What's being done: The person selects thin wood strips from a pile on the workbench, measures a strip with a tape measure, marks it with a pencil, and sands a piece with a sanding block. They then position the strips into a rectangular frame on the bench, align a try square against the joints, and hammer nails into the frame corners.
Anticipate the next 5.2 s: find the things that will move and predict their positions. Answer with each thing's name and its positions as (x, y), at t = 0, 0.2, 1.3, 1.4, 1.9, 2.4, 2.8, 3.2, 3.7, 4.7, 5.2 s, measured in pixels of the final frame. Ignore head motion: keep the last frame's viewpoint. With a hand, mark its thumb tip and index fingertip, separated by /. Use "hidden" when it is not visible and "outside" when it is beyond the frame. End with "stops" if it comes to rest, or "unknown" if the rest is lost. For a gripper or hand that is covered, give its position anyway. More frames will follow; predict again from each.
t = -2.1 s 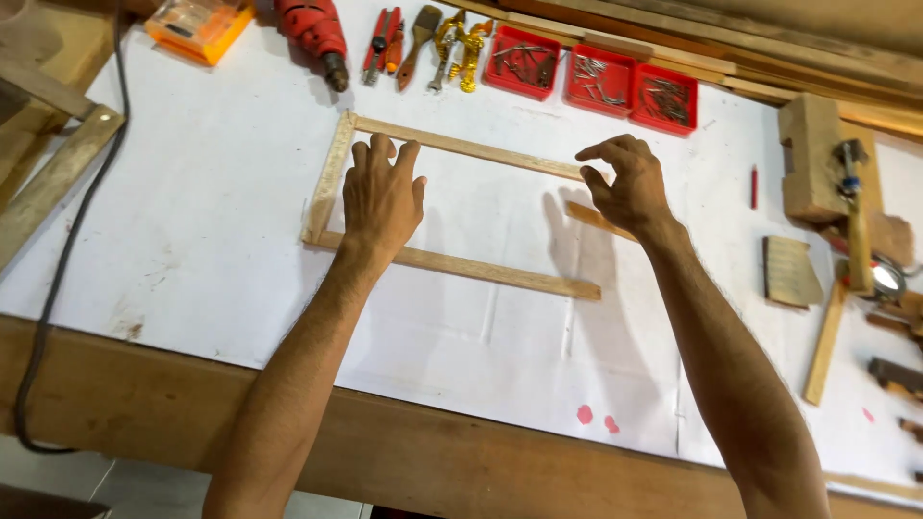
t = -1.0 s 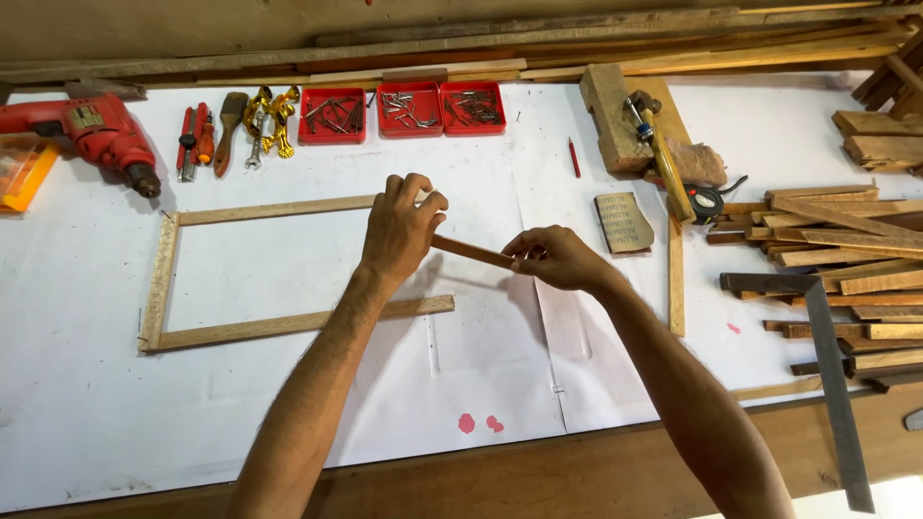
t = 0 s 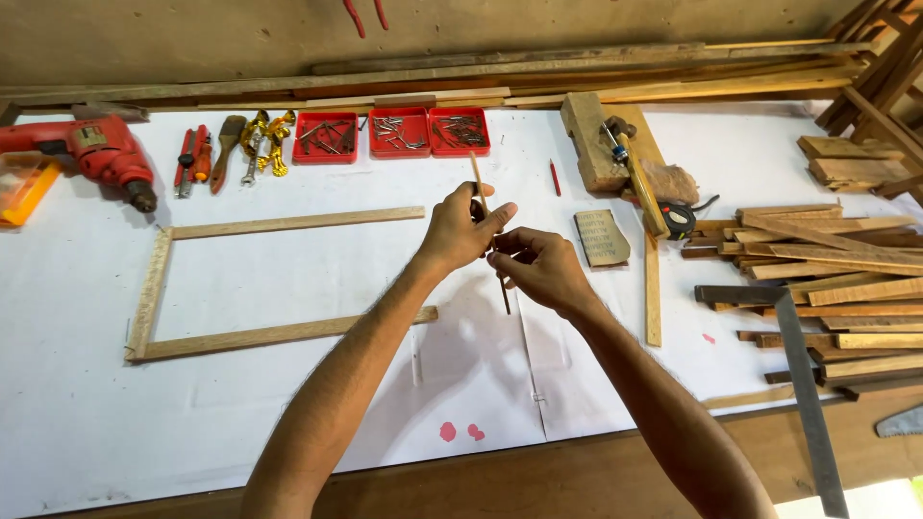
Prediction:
short thin wood strip: (490, 235) (502, 238) (486, 259) (490, 261) (478, 258) stops
folded maroon sandpaper: (601, 238) (601, 238) (601, 238) (601, 238) (601, 238) (593, 227) (594, 236) (533, 228) (471, 245) (476, 239) (481, 258)
left hand: (515, 209)/(489, 196) (506, 224)/(490, 197) (488, 246)/(483, 238) (492, 246)/(487, 243) (578, 271)/(583, 231) (585, 254)/(578, 246) (585, 215)/(571, 233) (529, 213)/(522, 184) (481, 259)/(467, 232) (478, 262)/(467, 247) (474, 277)/(471, 251)
right hand: (494, 258)/(493, 250) (509, 255)/(502, 242) (497, 265)/(495, 253) (505, 264)/(501, 253) (592, 271)/(594, 230) (593, 265)/(596, 244) (602, 254)/(602, 229) (533, 215)/(541, 169) (502, 247)/(476, 236) (486, 260)/(481, 246) (496, 274)/(483, 260)

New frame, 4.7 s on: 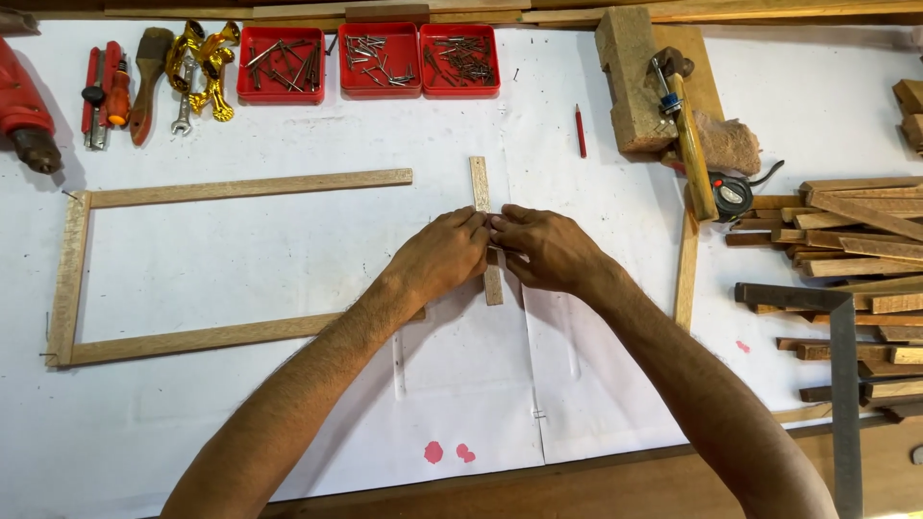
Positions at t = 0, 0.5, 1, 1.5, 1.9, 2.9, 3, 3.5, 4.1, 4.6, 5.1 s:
folded maroon sandpaper: (489, 231) (493, 259) (489, 245) (488, 226) (485, 209) (483, 207) (485, 206) (496, 226) (492, 206) (495, 209) (582, 273)
left hand: (489, 257)/(476, 233) (483, 277)/(481, 241) (492, 263)/(484, 223) (491, 273)/(469, 218) (491, 274)/(458, 197) (489, 273)/(460, 217) (489, 272)/(462, 220) (486, 259)/(479, 228) (489, 239)/(479, 216) (490, 227)/(483, 205) (578, 243)/(569, 242)
right hand: (500, 257)/(495, 236) (510, 274)/(495, 255) (504, 254)/(487, 239) (506, 239)/(483, 223) (507, 225)/(482, 208) (512, 222)/(485, 208) (513, 221)/(484, 207) (520, 249)/(494, 235) (520, 224)/(488, 216) (533, 225)/(496, 206) (605, 255)/(590, 245)

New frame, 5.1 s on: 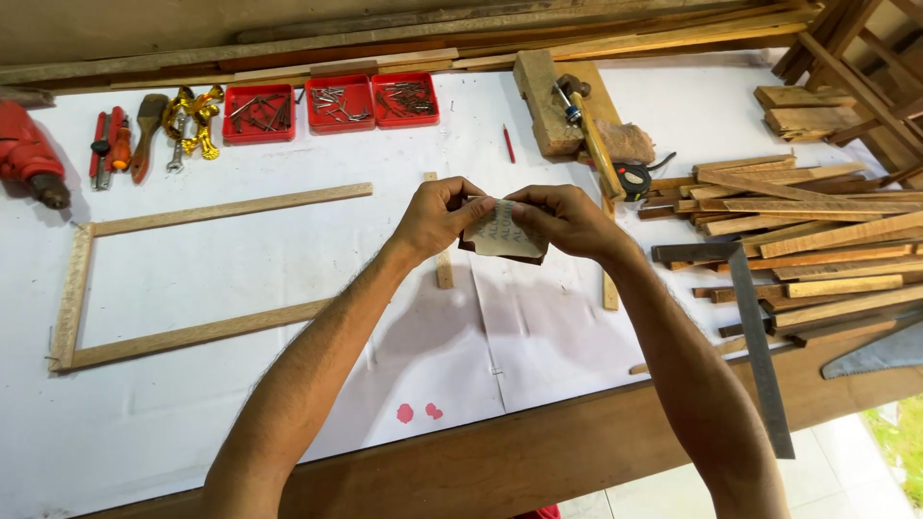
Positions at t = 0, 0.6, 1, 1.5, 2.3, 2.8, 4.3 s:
short thin wood strip: (438, 231) (438, 231) (438, 231) (438, 231) (430, 212) (454, 218) (449, 166)
folded maroon sandpaper: (503, 231) (604, 229) (603, 237) (606, 258) stops
left hand: (491, 202)/(488, 207) (588, 239)/(584, 231) (582, 268)/(570, 255) (469, 258)/(461, 219) (438, 251)/(435, 238) (464, 266)/(459, 233) (508, 228)/(497, 189)
right hand: (514, 210)/(505, 208) (609, 244)/(602, 236) (593, 260)/(583, 238) (502, 257)/(500, 242) (452, 230)/(449, 215) (469, 227)/(472, 211) (526, 199)/(520, 187)

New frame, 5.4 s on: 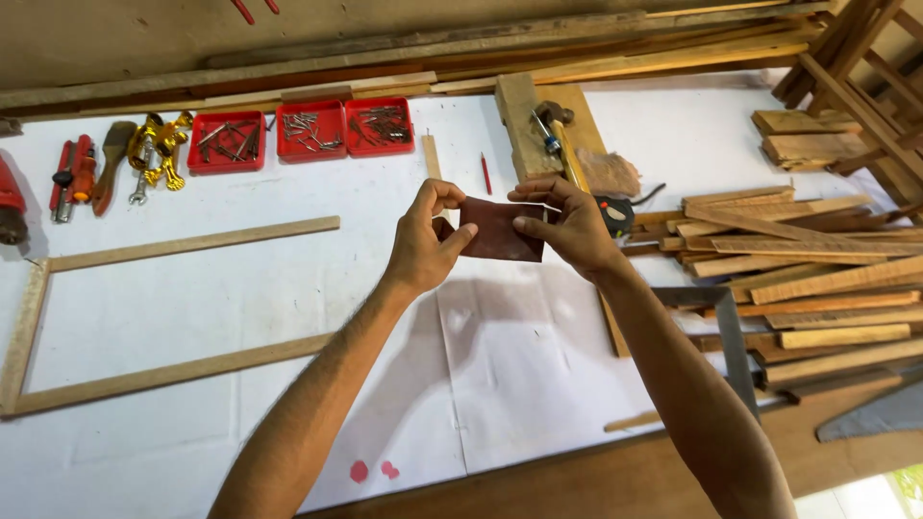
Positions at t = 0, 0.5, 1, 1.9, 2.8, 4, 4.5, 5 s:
folded maroon sandpaper: (502, 231) (436, 176) (437, 137) (439, 200) (430, 158) (431, 154) (432, 180) (430, 149)
left hand: (476, 227)/(460, 199) (420, 195)/(417, 185) (426, 145)/(411, 118) (428, 245)/(435, 221) (420, 212)/(424, 189) (420, 216)/(425, 193) (427, 250)/(432, 224) (424, 216)/(428, 195)
right hand: (518, 224)/(520, 191) (453, 214)/(445, 181) (456, 179)/(456, 177) (465, 239)/(445, 219) (451, 201)/(438, 188) (456, 202)/(441, 194) (460, 237)/(447, 221) (455, 207)/(442, 196)

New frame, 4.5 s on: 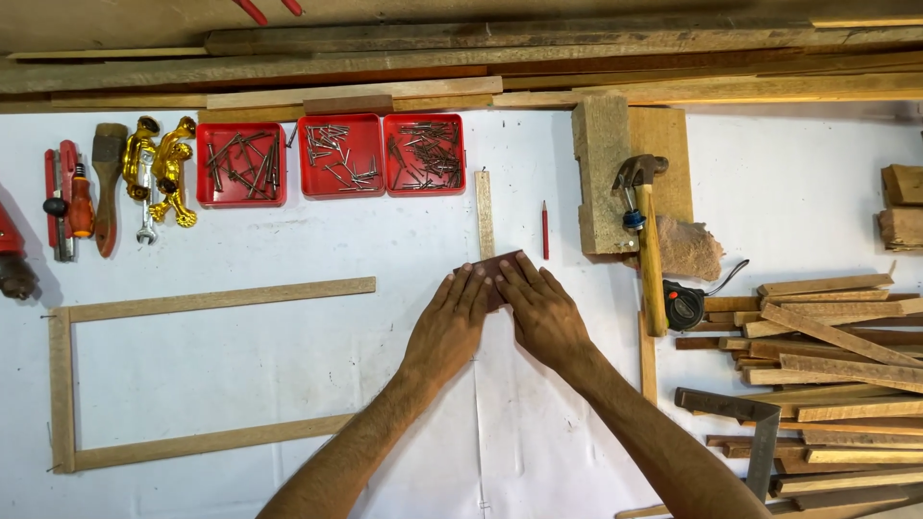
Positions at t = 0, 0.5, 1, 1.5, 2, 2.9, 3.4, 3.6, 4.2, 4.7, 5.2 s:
short thin wood strip: (486, 236) (486, 236) (486, 236) (486, 236) (486, 236) (486, 236) (486, 236) (486, 236) (493, 257) (538, 394) (471, 441)
folded maroon sandpaper: (493, 278) (495, 226) (495, 282) (499, 215) (521, 265) (612, 388) (618, 360) (632, 376) stops
left hand: (472, 312)/(482, 278) (473, 256)/(481, 225) (471, 317)/(483, 283) (470, 246)/(482, 213) (499, 283)/(499, 257) (579, 417)/(585, 410) (576, 371)/(594, 358) (543, 327)/(557, 312) (451, 366)/(460, 343) (491, 368)/(528, 362) (431, 421)/(451, 420)
right hand: (514, 301)/(501, 278) (513, 248)/(498, 228) (515, 305)/(501, 282) (516, 238)/(502, 217) (545, 262)/(535, 242) (637, 451)/(637, 445) (605, 411)/(608, 396) (576, 372)/(586, 352) (505, 307)/(524, 299) (562, 450)/(578, 430) (515, 480)/(517, 451)

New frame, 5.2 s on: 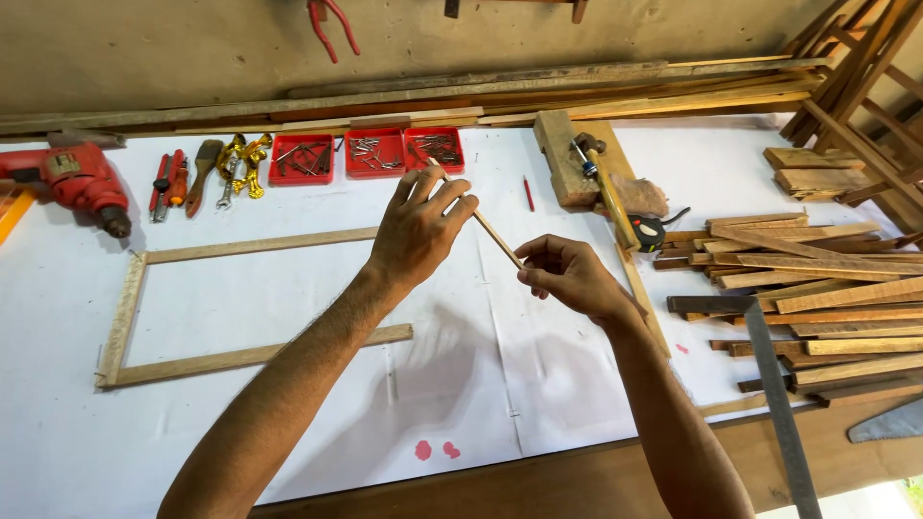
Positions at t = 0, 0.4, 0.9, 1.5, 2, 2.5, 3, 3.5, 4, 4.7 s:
short thin wood strip: (483, 221) (344, 235) (309, 267) (386, 261) (387, 255) (380, 263) (395, 253) (454, 260) (495, 260) (488, 259)
three-sided wooden frame: (264, 297) (264, 297) (264, 297) (264, 297) (264, 297) (264, 297) (283, 279) (345, 273) (382, 275) (367, 278)
left hand: (455, 210)/(468, 201) (328, 228)/(326, 210) (294, 260)/(291, 243) (377, 285)/(361, 249) (375, 281)/(361, 251) (176, 301)/(146, 282) (146, 323)/(127, 302) (215, 305)/(200, 283) (286, 286)/(270, 263) (457, 238)/(456, 224)
right hand: (520, 274)/(517, 263) (388, 295)/(379, 269) (317, 259)/(321, 267) (387, 253)/(393, 254) (391, 244)/(405, 250) (301, 250)/(294, 237) (299, 233)/(285, 234) (363, 227)/(349, 228) (419, 223)/(401, 220) (487, 248)/(498, 235)

